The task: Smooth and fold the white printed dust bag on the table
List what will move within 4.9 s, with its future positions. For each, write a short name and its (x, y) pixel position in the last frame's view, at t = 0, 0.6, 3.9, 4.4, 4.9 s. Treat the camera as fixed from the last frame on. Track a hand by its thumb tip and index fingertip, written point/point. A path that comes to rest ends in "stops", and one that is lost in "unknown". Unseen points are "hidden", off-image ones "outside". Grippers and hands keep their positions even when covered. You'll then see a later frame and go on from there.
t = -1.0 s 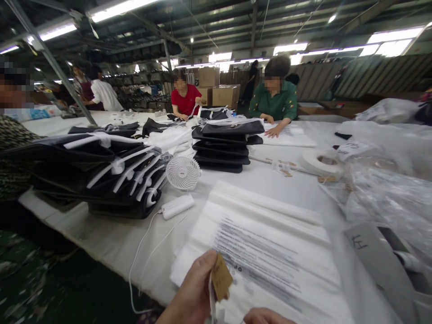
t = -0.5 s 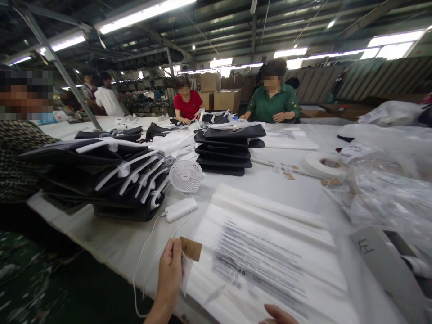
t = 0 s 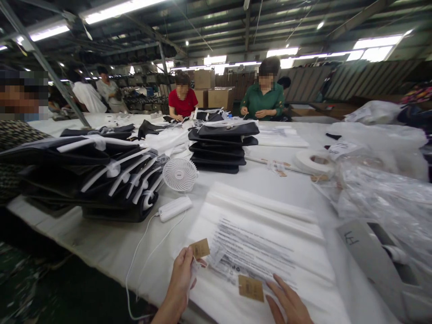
brown hang tag with string: (200, 248) (188, 240) hidden (344, 190) hidden
brown hang tag with string: (251, 288) (251, 288) hidden (340, 216) hidden
right hand: (270, 296)/(268, 279) (221, 269)/(217, 267) unknown

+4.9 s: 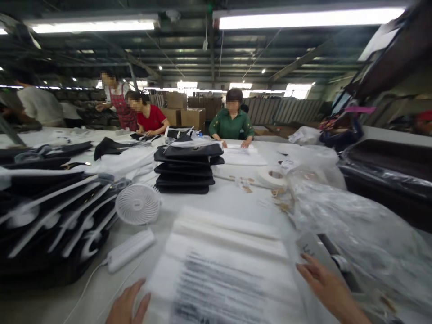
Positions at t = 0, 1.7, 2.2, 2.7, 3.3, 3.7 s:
stack of white printed dust bags: (221, 283) hidden (226, 226) (242, 212) (243, 214) (244, 221)

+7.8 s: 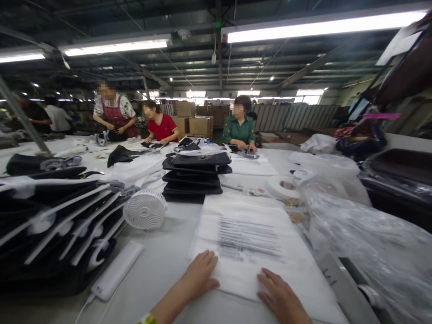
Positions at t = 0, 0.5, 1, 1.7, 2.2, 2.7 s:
stack of white printed dust bags: (248, 243) (247, 236) (245, 231) (244, 230) (248, 232) (252, 232)
left hand: (214, 280)/(216, 260) (211, 257)/(213, 261) (214, 251)/(212, 254) (224, 253)/(218, 259) (242, 258)/(231, 248) (209, 247)/(215, 250)
right hand: (263, 288)/(260, 275) (260, 274)/(260, 280) (258, 265)/(257, 271) (250, 256)/(257, 271) (247, 256)/(244, 262) (253, 269)/(253, 276)

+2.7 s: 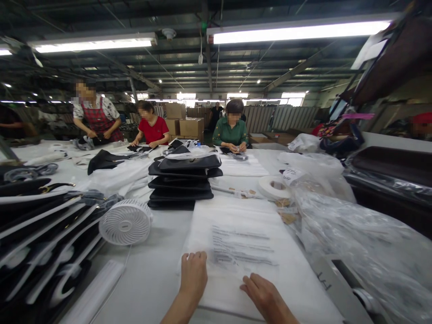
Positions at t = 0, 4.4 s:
left hand: (199, 260)/(206, 262) (179, 181)/(187, 188)

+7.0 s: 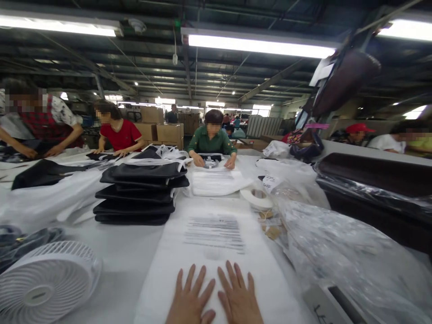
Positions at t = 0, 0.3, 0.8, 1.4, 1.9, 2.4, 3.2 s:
left hand: (214, 306)/(217, 277) (197, 306)/(199, 274) (182, 288)/(178, 265) (186, 292)/(180, 268) (185, 310)/(190, 307) outside/(212, 302) outside/(199, 306)
right hand: (217, 280)/(216, 260) (256, 284)/(255, 265) (237, 288)/(234, 268) (216, 313)/(213, 294) (215, 297)/(219, 301) (217, 299)/(220, 306) (217, 276)/(222, 289)

